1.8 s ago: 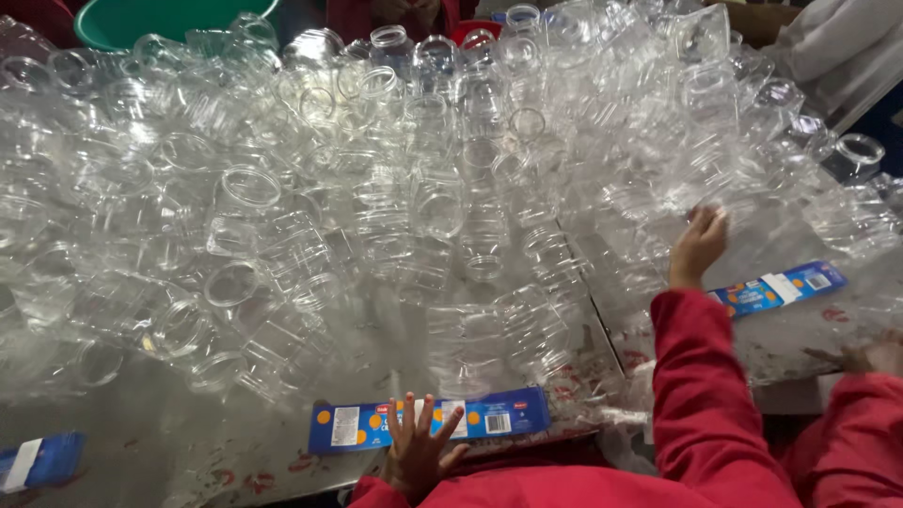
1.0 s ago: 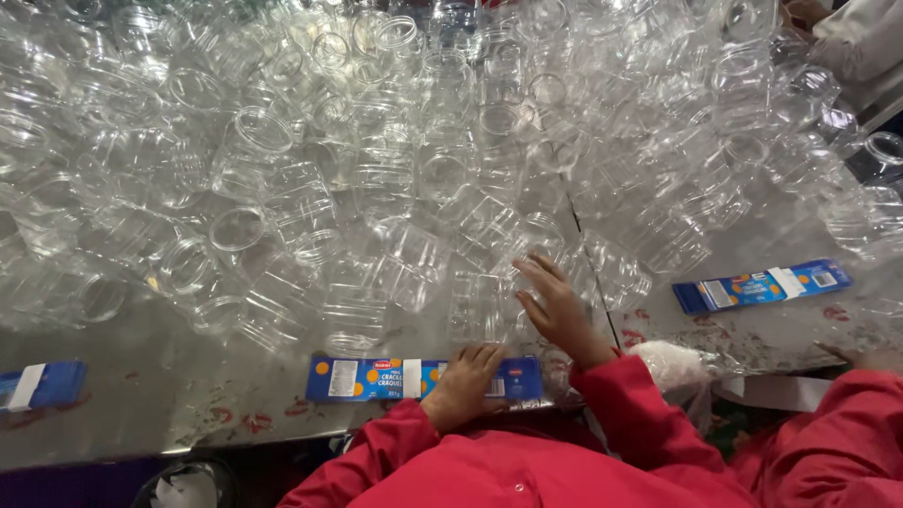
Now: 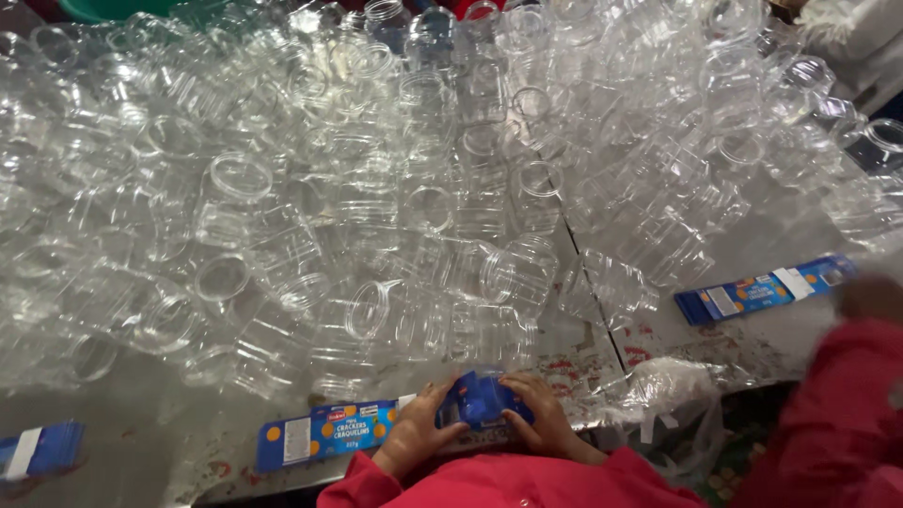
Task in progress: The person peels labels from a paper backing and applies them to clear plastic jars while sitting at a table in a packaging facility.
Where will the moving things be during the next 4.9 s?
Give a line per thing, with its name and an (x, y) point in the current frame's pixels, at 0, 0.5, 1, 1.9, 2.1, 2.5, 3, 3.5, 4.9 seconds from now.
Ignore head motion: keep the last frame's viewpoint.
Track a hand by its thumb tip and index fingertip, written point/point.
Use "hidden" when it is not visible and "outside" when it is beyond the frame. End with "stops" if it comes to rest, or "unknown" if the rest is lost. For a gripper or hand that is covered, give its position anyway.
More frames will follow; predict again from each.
blue cracker label: (473, 401) (484, 400) (478, 399) (484, 394) (463, 370) (473, 418) (468, 422) (477, 411) (496, 396)
left hand: (465, 429)/(453, 371) (469, 418)/(476, 384) (459, 400)/(459, 375) (473, 385)/(468, 369) (450, 377)/(454, 368) (500, 403)/(494, 411) (509, 416)/(512, 405) (471, 394)/(474, 378) (504, 402)/(501, 399)
right hand: (509, 411)/(506, 383) (504, 420)/(505, 375) (500, 419)/(501, 372) (496, 418)/(492, 399) (528, 391)/(519, 384) (516, 395)/(511, 385) (514, 406)/(511, 401) (599, 346)/(596, 338) (527, 405)/(514, 394)

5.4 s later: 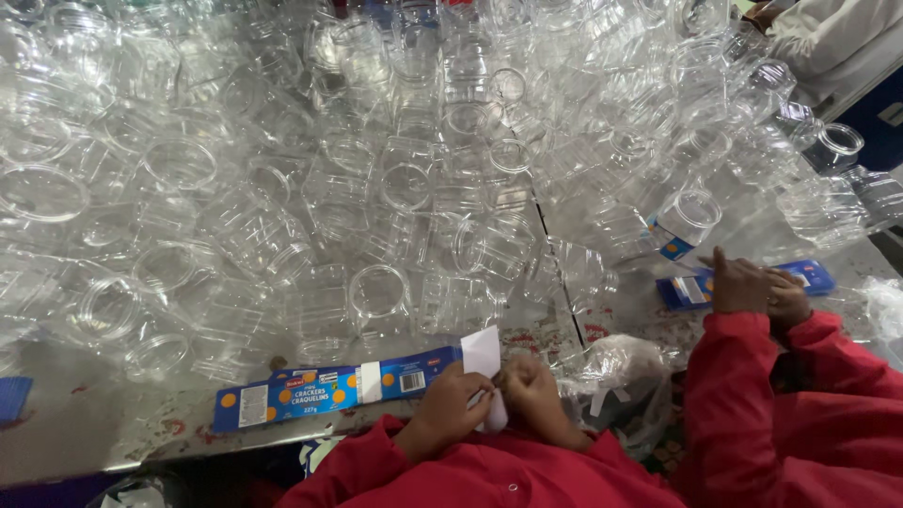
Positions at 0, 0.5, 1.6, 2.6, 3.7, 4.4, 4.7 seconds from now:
blue cracker label: (483, 378) (478, 374) (477, 390) (544, 369) (505, 425) (500, 383) (485, 341)
clear plastic jar: (381, 305) (381, 305) (381, 305) (381, 305) (474, 393) (493, 359) (469, 327)
left hand: (489, 399)/(489, 390) (480, 394)/(479, 388) (482, 401)/(487, 400) (406, 349)/(393, 338) (475, 413)/(465, 378) (451, 370)/(463, 364) (451, 370)/(446, 364)
right hand: (505, 380)/(501, 381) (493, 392)/(490, 385) (584, 388)/(582, 378) (556, 344)/(553, 342) (516, 401)/(535, 401) (507, 380)/(503, 333) (501, 386)/(505, 371)

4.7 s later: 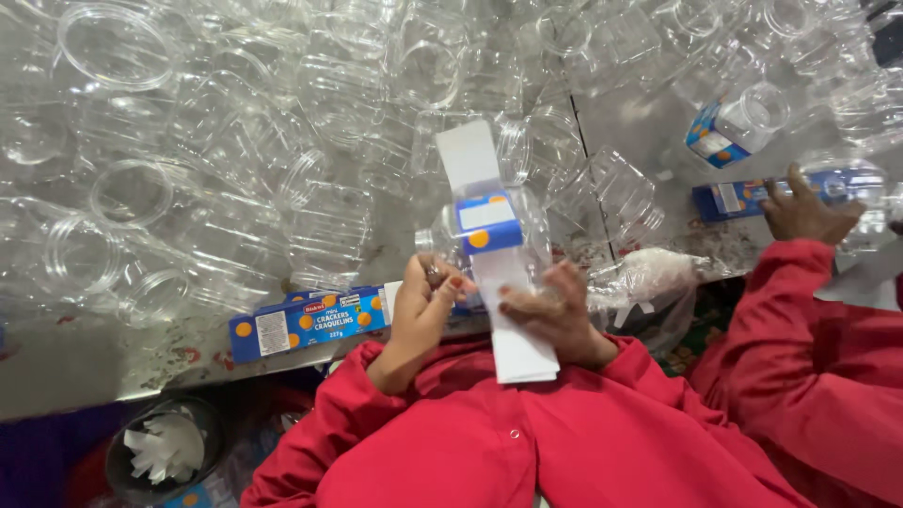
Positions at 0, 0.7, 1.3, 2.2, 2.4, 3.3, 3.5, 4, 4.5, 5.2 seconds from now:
blue cracker label: (494, 247) (511, 283) (482, 241) (428, 256) (371, 358) hidden hidden hidden hidden hidden
clear plastic jar: (487, 250) (508, 283) (476, 236) (409, 252) (368, 334) hidden hidden hidden hidden hidden
blue cracker label: hidden hidden hidden (508, 284) (509, 289) (513, 283) (488, 304) (471, 310) (467, 309) (481, 318)
clear plastic jar: hidden hidden hidden hidden hidden hidden hidden hidden (589, 187) (533, 49)
left hand: (455, 278)/(450, 272) (489, 299)/(473, 283) (460, 285)/(436, 278) (428, 276)/(399, 266) (389, 302)/(367, 290) (514, 298)/(519, 278) (470, 278)/(467, 270) (447, 283)/(449, 283) (439, 281)/(442, 283) (477, 300)/(478, 292)
right hand: (510, 294)/(516, 281) (523, 276)/(519, 246) (511, 313)/(481, 291) (536, 263)/(525, 270) (536, 269)/(524, 269) (511, 338)/(508, 293) (577, 332)/(577, 322) (609, 381)/(616, 358) (802, 296)/(820, 241) (491, 303)/(486, 291)

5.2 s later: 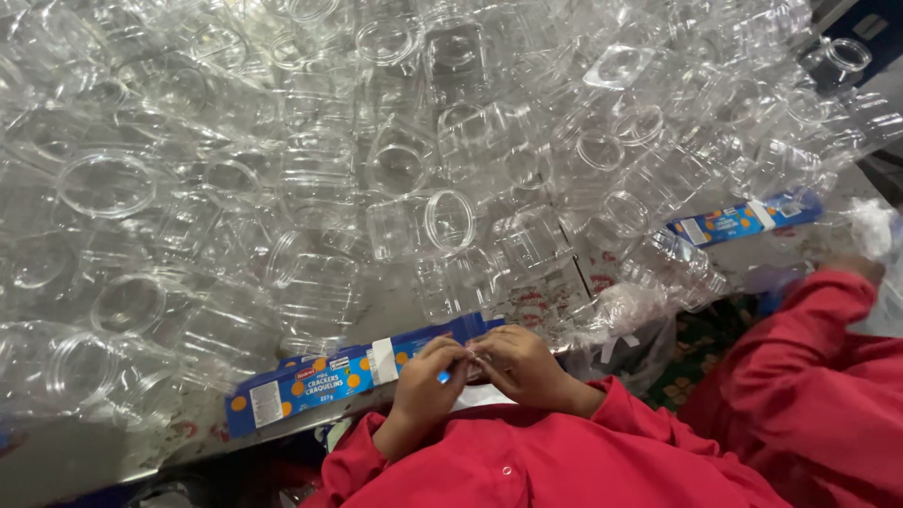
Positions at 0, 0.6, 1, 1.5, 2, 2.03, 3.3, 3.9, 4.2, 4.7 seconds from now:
blue cracker label: (473, 378) (481, 379) (484, 383) (491, 371) (335, 312) (340, 313) (481, 337) (491, 344) (544, 349) (568, 353)
clear plastic jar: (425, 226) (425, 226) (425, 226) (425, 226) (425, 226) (425, 226) (425, 226) (425, 226) (425, 226) (369, 218)
left hand: (466, 361)/(466, 354) (462, 366)/(464, 360) (481, 380)/(481, 372) (463, 368)/(481, 357) (290, 302)/(215, 289) (304, 303)/(257, 283) (483, 357)/(483, 346) (494, 361)/(494, 349) (444, 284)/(450, 256) (347, 226)/(346, 223)
right hand: (481, 363)/(474, 351) (501, 352)/(495, 332) (492, 374)/(490, 366) (538, 311)/(509, 310) (500, 374)/(479, 366) (503, 364)/(483, 360) (572, 325)/(565, 318) (532, 356)/(518, 339) (563, 318)/(554, 317) (581, 318)/(570, 319)

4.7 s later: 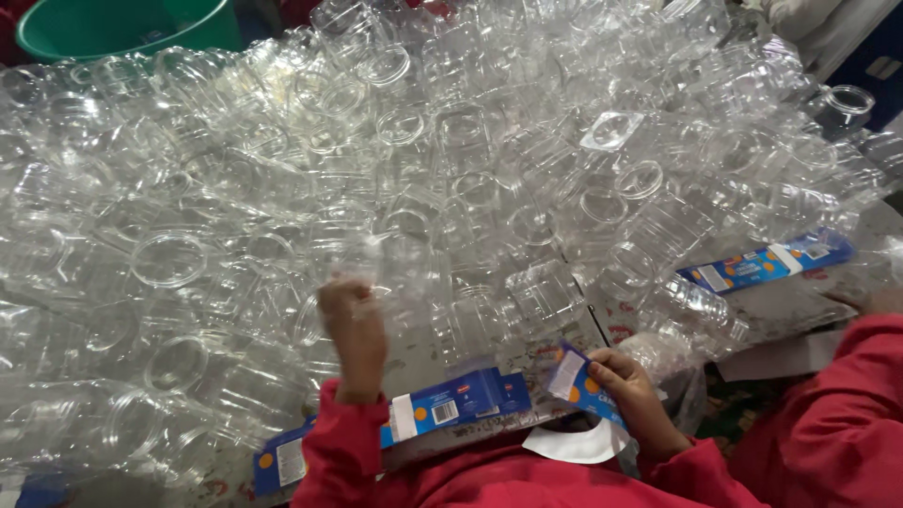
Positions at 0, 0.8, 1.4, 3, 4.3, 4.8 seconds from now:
blue cracker label: (586, 402) (508, 434) (530, 440) (473, 380) stops
clear plastic jar: (388, 278) (508, 439) (511, 444) (450, 382) (462, 364) (462, 364)
blue cracker label: hidden hidden hidden (542, 414) (565, 426) (562, 423)
left hand: (368, 286)/(367, 284) (454, 398)/(484, 381) (481, 462)/(497, 386) (472, 416)/(450, 404) outside unknown
right hand: (595, 365)/(585, 367) (521, 417)/(535, 421) (543, 428)/(557, 427) (547, 366)/(533, 350) (575, 394)/(570, 390) (581, 386)/(577, 388)

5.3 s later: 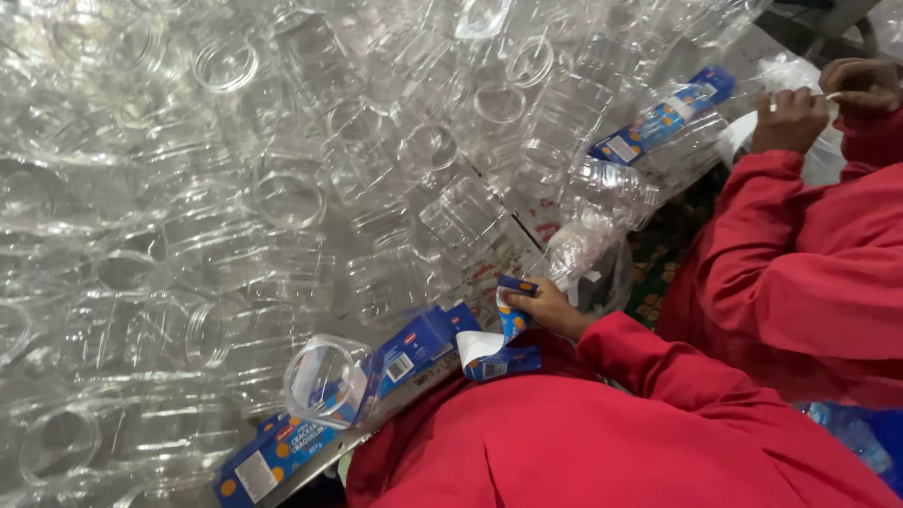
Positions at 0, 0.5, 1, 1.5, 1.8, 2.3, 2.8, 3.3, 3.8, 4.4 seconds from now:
blue cracker label: (501, 336) (491, 327) (407, 361) (425, 383) (433, 383) (437, 382) (429, 360) (299, 359) (418, 333) (443, 332)
left hand: outside/(441, 477) (464, 411)/(454, 373) (360, 357)/(369, 347) (411, 368)/(396, 371) (408, 371)/(406, 376) (425, 363)/(425, 354) (375, 361)/(382, 350) (258, 385)/(253, 366) (438, 365)/(434, 354) (459, 359)/(455, 353)
right hand: (507, 297)/(506, 299) (496, 287)/(488, 266) (431, 368)/(416, 320) (420, 363)/(414, 358) (437, 361)/(425, 351) (437, 366)/(436, 352) (492, 279)/(492, 273) (446, 393)/(455, 382) (462, 367)/(469, 357) (464, 358)/(477, 352)

